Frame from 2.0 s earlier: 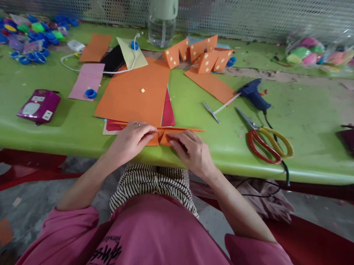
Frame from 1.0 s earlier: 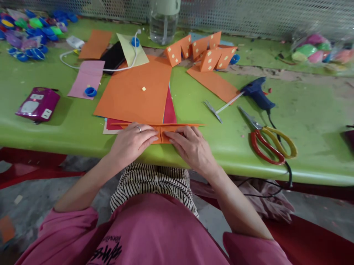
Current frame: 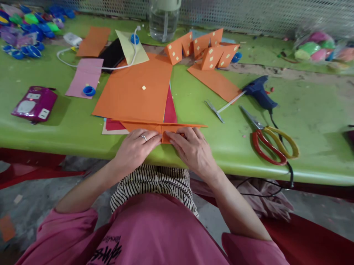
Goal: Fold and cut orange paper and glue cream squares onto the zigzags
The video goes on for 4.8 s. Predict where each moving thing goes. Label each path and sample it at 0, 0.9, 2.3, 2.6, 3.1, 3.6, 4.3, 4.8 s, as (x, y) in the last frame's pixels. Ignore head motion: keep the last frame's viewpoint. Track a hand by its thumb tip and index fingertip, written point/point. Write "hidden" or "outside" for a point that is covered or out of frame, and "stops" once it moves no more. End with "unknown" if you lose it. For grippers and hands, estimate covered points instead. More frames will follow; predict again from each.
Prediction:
folded orange paper with pointed tips: (162, 132) (162, 131) (156, 132) (161, 133) (162, 133) (161, 133) (164, 140) (164, 139)
left hand: (158, 142)/(160, 137) (167, 169)/(162, 141) (140, 159)/(136, 139) (152, 153)/(155, 138) (157, 136)/(157, 124) (158, 144)/(158, 128) (156, 151)/(160, 140) (157, 154)/(160, 141)
right hand: (171, 140)/(166, 132) (167, 153)/(164, 135) (153, 158)/(158, 135) (165, 157)/(167, 139) (160, 158)/(164, 139) (166, 157)/(167, 139) (168, 156)/(169, 141) (169, 154)/(166, 141)

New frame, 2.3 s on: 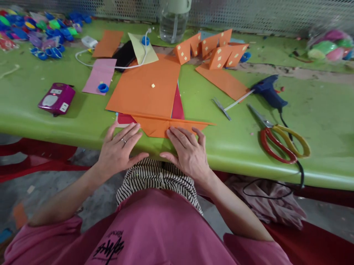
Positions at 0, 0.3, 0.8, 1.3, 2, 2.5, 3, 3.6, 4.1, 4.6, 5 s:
folded orange paper with pointed tips: (165, 127) (169, 129) (170, 128) (170, 129) (172, 135) (172, 135) (176, 137) (174, 135) (175, 135) (171, 145) (170, 138)
left hand: (148, 152)/(146, 133) (160, 147)/(164, 133) (165, 132)/(165, 120) (166, 139)/(166, 124) (164, 145)/(168, 135) (165, 149)/(168, 137) (172, 154)/(172, 135) (169, 144)/(171, 132) (162, 141)/(172, 133) (162, 140)/(176, 130) (138, 147)/(154, 134)
right hand: (161, 152)/(167, 131) (172, 151)/(175, 134) (168, 152)/(172, 135) (173, 152)/(175, 135) (175, 151)/(177, 137) (177, 149)/(174, 137) (178, 150)/(179, 138) (179, 149)/(175, 144) (180, 150)/(175, 144) (175, 138)/(173, 133) (190, 132)/(183, 125)

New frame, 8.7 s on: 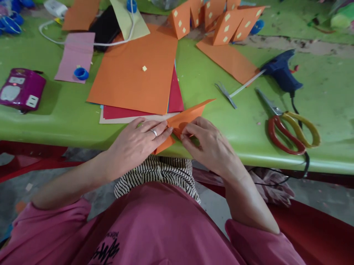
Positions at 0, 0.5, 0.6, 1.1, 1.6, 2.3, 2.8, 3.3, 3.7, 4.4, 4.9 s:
folded orange paper with pointed tips: (174, 125) (174, 124) (174, 124) (175, 127) (175, 127) (174, 127) (175, 127) (178, 127) (168, 127) (160, 136) (155, 133)
left hand: (154, 136)/(169, 129) (156, 136)/(169, 130) (156, 136)/(170, 130) (155, 138)/(169, 130) (156, 138)/(169, 129) (154, 137)/(170, 130) (155, 138)/(169, 131) (154, 136)/(173, 127) (160, 151)/(165, 144) (137, 142)/(147, 140) (142, 145)/(148, 142)
right hand: (183, 135)/(183, 140) (186, 137)/(177, 133) (186, 139)/(176, 134) (186, 147)/(177, 136) (180, 134)/(185, 138) (181, 134)/(184, 140) (185, 148)/(178, 137) (190, 153)/(189, 148) (184, 145)/(180, 138) (168, 135)/(162, 134) (163, 130)/(157, 132)

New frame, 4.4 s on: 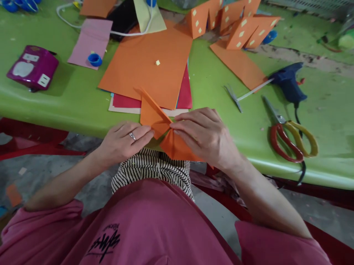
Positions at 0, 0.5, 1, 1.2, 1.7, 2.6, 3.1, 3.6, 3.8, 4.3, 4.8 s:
folded orange paper with pointed tips: (168, 130) (162, 127) (163, 127) (163, 126) (163, 126) (160, 127) stops
left hand: (144, 133)/(154, 133) (148, 137)/(155, 135) (149, 131)/(149, 132) (147, 128)/(148, 131) (145, 125)/(147, 127) (144, 127)/(147, 127) (149, 126)/(148, 127) (137, 123)/(148, 118) (135, 132)/(154, 127) (141, 135)/(155, 126) (138, 136)/(155, 127)
right hand: (176, 129)/(170, 128) (172, 124)/(165, 126) (174, 125)/(164, 127) (174, 125)/(164, 127) (171, 124)/(164, 127) (163, 120)/(164, 124) (162, 120)/(163, 123) (162, 120)/(163, 123) (162, 120)/(163, 123) (162, 120)/(164, 124) (162, 121)/(164, 120)

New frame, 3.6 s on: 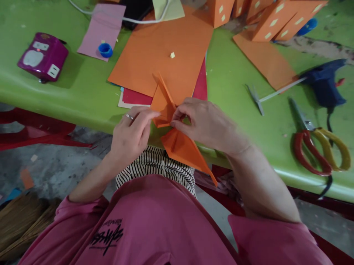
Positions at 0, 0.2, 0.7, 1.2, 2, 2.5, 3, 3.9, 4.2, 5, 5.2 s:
folded orange paper with pointed tips: (170, 127) (170, 127) (169, 128) (170, 127) (168, 124) (181, 118) (180, 119) (189, 123) (188, 122) (197, 115) (197, 115)
left hand: (147, 121)/(158, 117) (144, 131)/(165, 127) (149, 134)/(166, 126) (147, 134)/(166, 126) (140, 132)/(159, 122) (182, 146)/(178, 121) (170, 147)/(170, 124) (168, 142)/(183, 132) (171, 144)/(186, 138) (187, 132)/(193, 119) (187, 134)/(193, 119)
right hand: (173, 119)/(173, 122) (173, 119)/(173, 122) (174, 119)/(175, 123) (173, 120)/(175, 120) (170, 114)/(179, 118) (192, 125)/(180, 122) (193, 124)/(179, 117) (195, 147)/(188, 141) (190, 149)/(190, 140) (204, 136)/(199, 129) (202, 137)/(196, 130)

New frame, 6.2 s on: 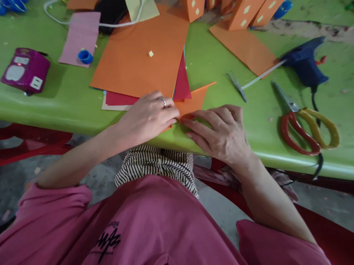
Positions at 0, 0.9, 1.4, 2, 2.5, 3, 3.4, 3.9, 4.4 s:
folded orange paper with pointed tips: (181, 110) (178, 123) (177, 124) (177, 126) (177, 126) (177, 126) (177, 126) (177, 125) (174, 118)
left hand: (174, 119)/(176, 118) (180, 113)/(181, 116) (182, 116)/(182, 118) (179, 115)/(181, 119) (181, 113)/(180, 119) (181, 116)/(182, 119) (181, 116)/(183, 116) (183, 117)/(187, 115) (173, 109)/(181, 112)
right hand: (186, 132)/(183, 121) (189, 121)/(190, 121) (188, 121)/(191, 124) (190, 122)/(190, 124) (188, 120)/(190, 120) (203, 127)/(185, 127) (202, 126)/(184, 130) (192, 131)/(185, 133) (205, 128)/(190, 122)

